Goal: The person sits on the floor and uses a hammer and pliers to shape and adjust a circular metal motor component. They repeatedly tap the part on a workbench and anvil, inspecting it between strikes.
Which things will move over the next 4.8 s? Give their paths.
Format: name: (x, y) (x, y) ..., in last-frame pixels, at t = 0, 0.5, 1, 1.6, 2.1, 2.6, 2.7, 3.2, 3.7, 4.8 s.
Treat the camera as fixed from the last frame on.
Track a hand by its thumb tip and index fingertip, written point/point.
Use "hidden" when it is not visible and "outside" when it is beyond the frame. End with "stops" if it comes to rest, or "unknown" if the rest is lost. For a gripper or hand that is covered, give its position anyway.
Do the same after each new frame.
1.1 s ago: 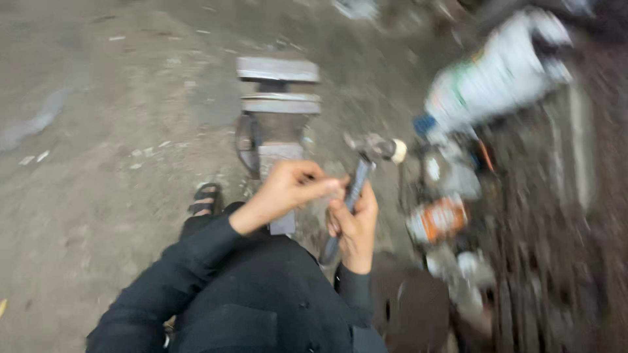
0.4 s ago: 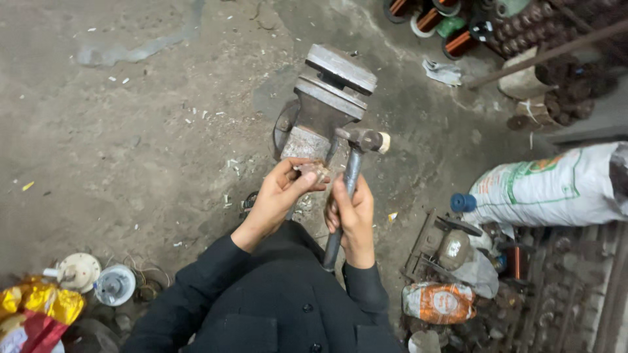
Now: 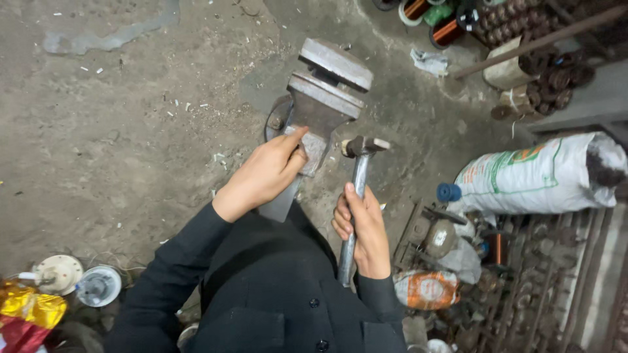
hammer with a white tip: (360, 180) (328, 164) (288, 155) (444, 164) (359, 86) (303, 118) (345, 135) (442, 149) (363, 146) (301, 135)
small copper-wound motor part: (289, 169) (252, 165) (219, 140) (219, 140) (219, 140) (219, 140) (219, 140) (219, 140) (219, 140) (245, 111)
left hand: (303, 153)/(305, 127) (269, 182)/(247, 138) (161, 181)/(135, 159) (169, 170)/(158, 151) (178, 179)/(170, 162) (184, 175)/(177, 158) (184, 175)/(177, 158) (183, 170)/(178, 154) (184, 165)/(178, 149) (257, 113)/(250, 95)
right hand: (355, 184)/(352, 195) (325, 188)/(334, 172) (305, 171)/(299, 149) (335, 165)/(331, 153) (341, 134)/(352, 101) (320, 153)/(326, 126) (318, 163)/(327, 144) (341, 181)/(358, 163) (331, 176)/(339, 156) (311, 165)/(312, 141)

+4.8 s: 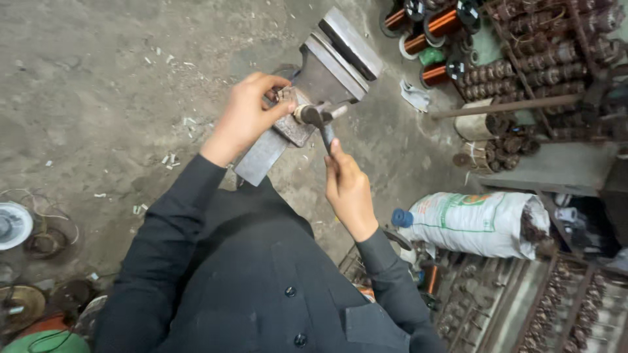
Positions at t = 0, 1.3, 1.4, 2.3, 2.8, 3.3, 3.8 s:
hammer with a white tip: (327, 132) (369, 160) (371, 165) (381, 140) (421, 103) (378, 84) (414, 107)
small copper-wound motor part: (286, 97) (360, 70) (377, 56) (374, 54) (374, 54) (374, 54) (386, 71)
left hand: (289, 101)/(285, 82) (352, 69)/(360, 53) (379, 47)/(388, 37) (355, 45)/(399, 6) (277, 38)/(291, 32) (293, 4)/outside (395, 50)/(396, 52)
right hand: (330, 163)/(338, 140) (354, 174)/(360, 175) (356, 177)/(358, 179) (362, 150)/(373, 153) (391, 117)/(410, 122) (366, 96)/(383, 100) (397, 113)/(410, 119)

